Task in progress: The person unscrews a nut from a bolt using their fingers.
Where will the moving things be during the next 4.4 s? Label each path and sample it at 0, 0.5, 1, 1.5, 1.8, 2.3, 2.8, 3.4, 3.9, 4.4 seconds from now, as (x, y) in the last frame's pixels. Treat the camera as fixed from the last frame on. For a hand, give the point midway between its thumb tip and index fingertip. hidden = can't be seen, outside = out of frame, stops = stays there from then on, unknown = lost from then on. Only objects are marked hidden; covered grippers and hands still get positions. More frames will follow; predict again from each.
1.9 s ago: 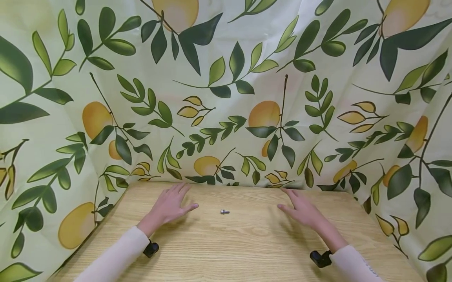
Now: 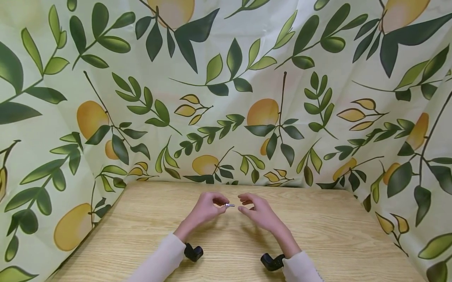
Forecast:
right hand: (240, 204) (236, 205) (237, 211) (236, 212) stops

